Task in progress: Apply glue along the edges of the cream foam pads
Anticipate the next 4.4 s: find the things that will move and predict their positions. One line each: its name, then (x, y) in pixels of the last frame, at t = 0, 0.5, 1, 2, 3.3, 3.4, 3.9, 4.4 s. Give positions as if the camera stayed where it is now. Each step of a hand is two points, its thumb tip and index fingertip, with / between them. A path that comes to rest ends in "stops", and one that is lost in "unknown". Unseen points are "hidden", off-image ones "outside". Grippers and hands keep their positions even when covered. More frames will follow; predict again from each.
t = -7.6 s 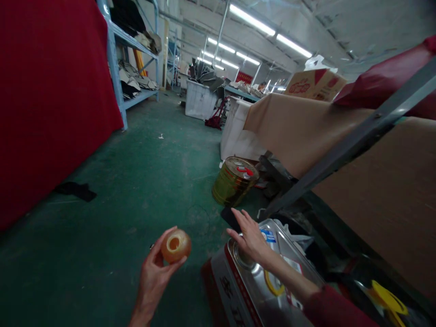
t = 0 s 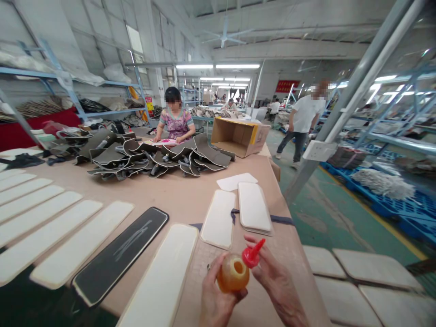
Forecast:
amber glue squeeze bottle: (233, 273) (265, 294) (267, 294) (265, 298) (250, 285) (249, 284) (267, 309) (246, 279)
red nozzle cap: (252, 254) (281, 282) (283, 282) (266, 271) (251, 253) (250, 251) (270, 272) (245, 245)
left hand: (240, 290)/(229, 254) (284, 310)/(263, 271) (284, 310)/(265, 274) outside/(270, 274) unknown
right hand: (251, 267)/(246, 246) (284, 296)/(273, 274) (288, 309)/(283, 273) (292, 280)/(298, 236) (276, 278)/(273, 246) (302, 291)/(286, 244) (270, 279)/(263, 271) (297, 260)/(286, 232)

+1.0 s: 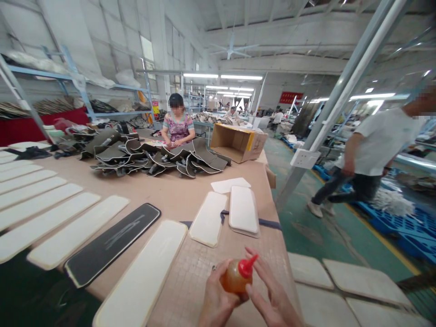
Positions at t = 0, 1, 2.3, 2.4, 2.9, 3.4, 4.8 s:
amber glue squeeze bottle: (235, 278) (228, 276) (219, 267) (219, 267) (227, 284) (216, 262) (222, 269)
red nozzle cap: (247, 266) (233, 255) (224, 241) (223, 240) (234, 254) (220, 235) (230, 242)
left hand: (247, 292)/(236, 262) (235, 298)/(237, 259) unknown
right hand: (249, 289)/(247, 258) (252, 262)/(261, 225) (240, 261)/(244, 237) (256, 268)/(253, 233) (232, 258)/(229, 253) (257, 244)/(254, 223) (227, 247)/(225, 241)

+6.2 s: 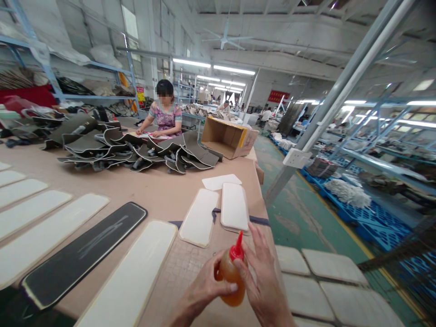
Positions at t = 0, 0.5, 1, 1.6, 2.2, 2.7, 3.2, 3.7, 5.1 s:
amber glue squeeze bottle: (232, 278) (239, 285) (233, 289) (238, 274) (250, 273) (255, 276) (255, 273) (263, 272) (285, 283)
red nozzle cap: (237, 250) (240, 254) (238, 263) (244, 254) (256, 256) (255, 256) (253, 256) (262, 251) (292, 258)
left hand: (241, 292)/(243, 254) (246, 305)/(247, 264) (240, 313)/(246, 263) (245, 292)/(241, 249) (262, 281)/(243, 250) (266, 284)/(244, 256) (265, 281)/(241, 257) (288, 300)/(252, 251) (285, 296)/(274, 236)
right hand: (238, 260)/(235, 238) (291, 268)/(293, 225) (237, 271)/(227, 259) (273, 250)/(258, 230) (263, 283)/(237, 283) (265, 298)/(278, 268) (256, 286)/(260, 261) (261, 281)/(262, 253) (300, 312)/(278, 256)

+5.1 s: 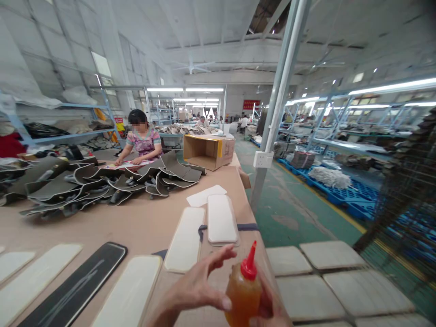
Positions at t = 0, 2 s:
amber glue squeeze bottle: (243, 295) (262, 259)
red nozzle cap: (249, 265) (257, 256)
left hand: (228, 311)/(232, 247) (263, 280)/(255, 236)
right hand: (258, 322)/(246, 266) (268, 253)/(257, 256)

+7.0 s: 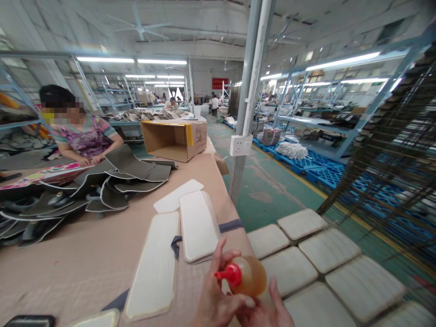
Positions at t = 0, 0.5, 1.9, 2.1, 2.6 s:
amber glue squeeze bottle: (248, 276) (250, 286) (257, 277) (259, 272) (256, 274)
red nozzle cap: (231, 274) (236, 284) (249, 265) (251, 260) (251, 267)
left hand: (255, 310)/(219, 239) (262, 319)/(226, 246) (253, 290)/(216, 245) (255, 284)/(221, 248) (253, 285)/(222, 257)
right hand: (269, 279)/(239, 283) (265, 278)/(242, 279) (269, 273)/(254, 270) (269, 271)/(256, 267) (271, 273)/(252, 269)

